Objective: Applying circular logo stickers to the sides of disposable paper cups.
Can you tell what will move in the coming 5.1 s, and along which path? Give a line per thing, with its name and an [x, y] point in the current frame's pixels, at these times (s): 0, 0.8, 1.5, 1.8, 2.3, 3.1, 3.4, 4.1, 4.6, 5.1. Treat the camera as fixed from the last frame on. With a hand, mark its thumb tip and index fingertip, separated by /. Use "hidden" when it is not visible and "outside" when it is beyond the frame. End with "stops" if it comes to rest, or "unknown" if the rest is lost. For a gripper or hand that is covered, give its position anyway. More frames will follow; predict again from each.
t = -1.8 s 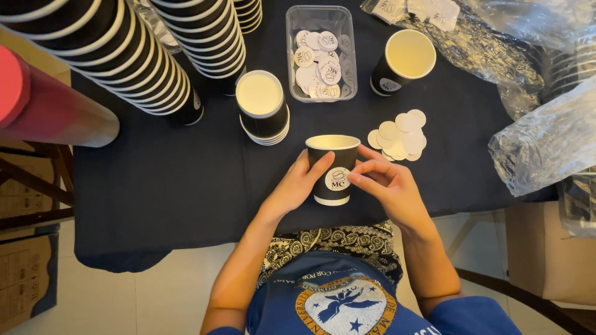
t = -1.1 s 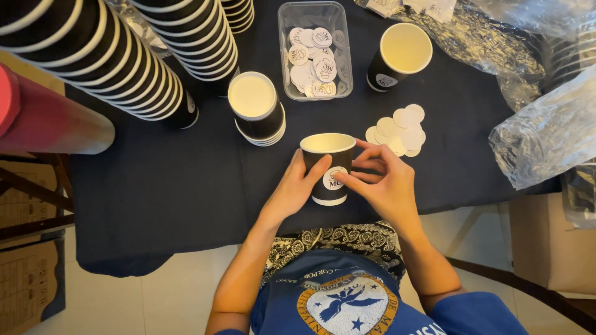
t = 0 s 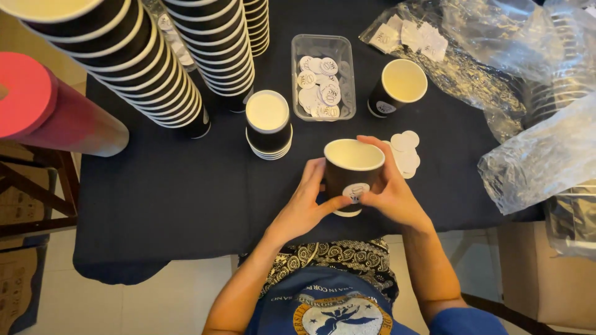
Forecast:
black paper cup: [353, 173] [460, 50] [411, 78] stops
black paper cup: [268, 122] [268, 122] [290, 138] [313, 141] [379, 120] [309, 178] [313, 163] [328, 145] stops
black paper cup: hidden hidden hidden hidden [276, 129] [264, 122] stops
short stack of upside-down black paper cups: [268, 130] [268, 130] [288, 145] [299, 152] [277, 135] [265, 128] stops
round white logo sticker: [356, 193] [431, 60] hidden hidden hidden hidden hidden hidden hidden hidden
round white logo sticker: hidden hidden hidden hidden hidden hidden hidden [364, 108] [358, 200] [357, 182]
left hand: [351, 199]/[339, 157] [305, 141]/[234, 121] [309, 154]/[271, 119] [312, 175]/[281, 119] [300, 153]/[260, 118] [329, 214]/[304, 153] [320, 179]/[295, 145] [332, 173]/[306, 122] [347, 205]/[350, 194] [340, 197]/[341, 181]
right hand: [350, 198]/[361, 135] [435, 59]/[511, 32] [289, 162]/[329, 86] [287, 155]/[305, 113] [398, 137]/[390, 77] [338, 126]/[338, 125] [329, 102]/[329, 87] [356, 121]/[365, 102] [351, 204]/[353, 197] [363, 182]/[366, 178]

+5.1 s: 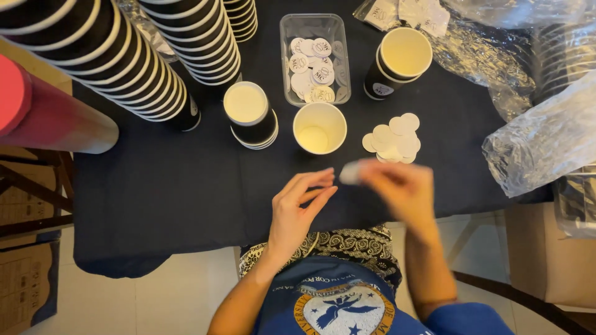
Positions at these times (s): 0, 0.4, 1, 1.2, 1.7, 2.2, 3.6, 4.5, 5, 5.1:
round white logo sticker: [352, 172] [327, 79] [321, 97] stops
round white logo sticker: hidden hidden [351, 103] [347, 175] [339, 178] [342, 184] [341, 197] [342, 187] [345, 199] [348, 205]
left hand: [333, 189]/[334, 172] [328, 180]/[329, 172] [327, 175]/[329, 171] [339, 190]/[336, 174] [333, 182]/[324, 174] [337, 194]/[336, 187] [345, 204]/[340, 194] [328, 193]/[327, 191] [328, 201]/[336, 204] [324, 209]/[339, 212]
right hand: [358, 171]/[361, 167] [324, 80]/[337, 74] [352, 107]/[354, 112] [350, 180]/[352, 187] [346, 184]/[349, 182] [335, 197]/[346, 187] [339, 211]/[344, 202] [380, 160]/[381, 162] [379, 177]/[369, 186] [367, 194]/[360, 204]

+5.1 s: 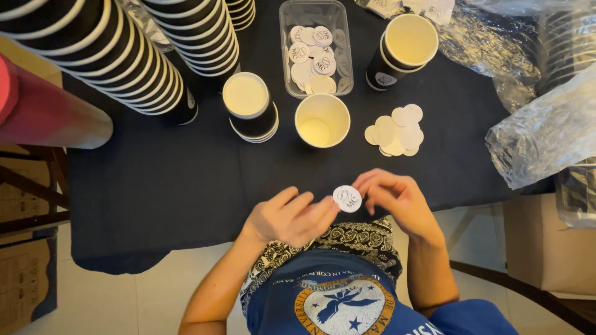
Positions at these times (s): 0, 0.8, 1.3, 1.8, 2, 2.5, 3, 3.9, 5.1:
black paper cup: [322, 122] [322, 122] [322, 122] [322, 122] [322, 122] [324, 134] [331, 167] [329, 162] [335, 165]
round white logo sticker: [346, 198] [343, 204] [343, 188] [343, 186] [349, 181] [356, 214] [350, 237] [335, 178] [341, 184]
left hand: [322, 203]/[338, 206] [326, 199]/[327, 206] [328, 191]/[326, 188] [328, 193]/[328, 186] [327, 192]/[325, 164] [331, 160]/[302, 108] [336, 172]/[323, 152] [322, 150]/[320, 134] [336, 166]/[324, 145]
right hand: [366, 186]/[359, 197] [355, 201]/[357, 199] [352, 195]/[357, 187] [355, 188]/[358, 185] [363, 182]/[365, 181] [364, 216]/[371, 210] [367, 241]/[367, 235] [349, 179]/[351, 178] [332, 184]/[351, 128]

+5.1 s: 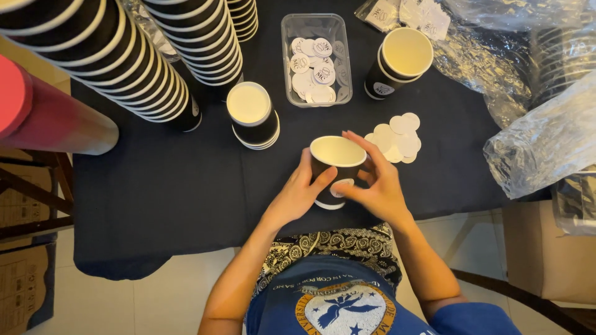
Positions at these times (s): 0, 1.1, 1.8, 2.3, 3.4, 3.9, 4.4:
black paper cup: [335, 169] [420, 36] [407, 51] stops
black paper cup: [252, 113] [258, 109] [343, 162] [410, 166] [305, 137] [306, 127] [306, 127]
short stack of upside-down black paper cups: [254, 119] [259, 114] [312, 168] [309, 160] [234, 130] stops
round white logo sticker: hidden hidden hidden hidden hidden [323, 72] [330, 190]
left hand: [337, 170]/[325, 151] [285, 132]/[238, 101] [330, 193]/[307, 131] [312, 191]/[294, 147] [322, 157]/[284, 119] [318, 183]/[282, 155] [326, 183]/[330, 175]
right hand: [332, 188]/[351, 134] [390, 49]/[468, 2] [325, 164]/[351, 132] [408, 203]/[440, 137] [324, 78]/[324, 78] [325, 68]/[328, 66] [347, 206]/[343, 207]

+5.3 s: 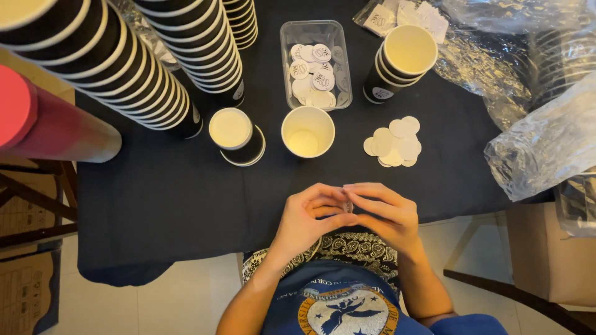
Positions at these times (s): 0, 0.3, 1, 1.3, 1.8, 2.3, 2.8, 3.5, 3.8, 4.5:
round white logo sticker: [346, 204] [350, 203] [349, 203] [350, 190] [338, 183] [325, 179] [329, 186] [343, 187] [343, 187] [358, 182]
round white sticker backing: hidden hidden hidden hidden [394, 161] [384, 145] stops
left hand: [356, 220]/[346, 199] [353, 216]/[345, 197] [350, 209]/[345, 194] [352, 204]/[350, 196] [327, 188]/[328, 188] [318, 185]/[320, 170] [332, 192]/[333, 171] [332, 192]/[329, 192] [335, 195]/[334, 189] [301, 173]/[283, 154]
right hand: [345, 219]/[348, 198] [346, 218]/[350, 195] [345, 218]/[350, 194] [346, 207]/[352, 190] [402, 162]/[404, 165] [364, 186]/[369, 179] [336, 197]/[333, 199] [347, 188]/[366, 166] [354, 190]/[357, 188] [365, 187]/[369, 189]

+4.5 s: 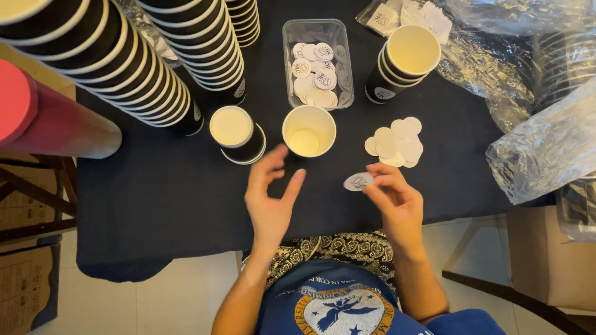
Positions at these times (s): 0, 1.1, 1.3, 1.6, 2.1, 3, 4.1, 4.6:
black paper cup: [309, 132] [309, 132] [309, 132] [309, 132] [309, 132] [328, 174] stops
round white logo sticker: [359, 181] [352, 188] [352, 185] [350, 188] [362, 199] [338, 240] [336, 187] [336, 186]
left hand: [302, 171]/[284, 152] [342, 194]/[339, 191] [342, 195]/[339, 193] [340, 196]/[339, 192] [319, 192]/[308, 165] [325, 183]/[320, 172] [336, 162]/[323, 152] [338, 163]/[324, 154]
right hand: [366, 187]/[370, 189] [360, 187]/[367, 180] [359, 187]/[365, 175] [362, 187]/[366, 182] [374, 200]/[380, 199] [355, 238]/[351, 234] [348, 190]/[350, 185] [349, 188]/[351, 182]

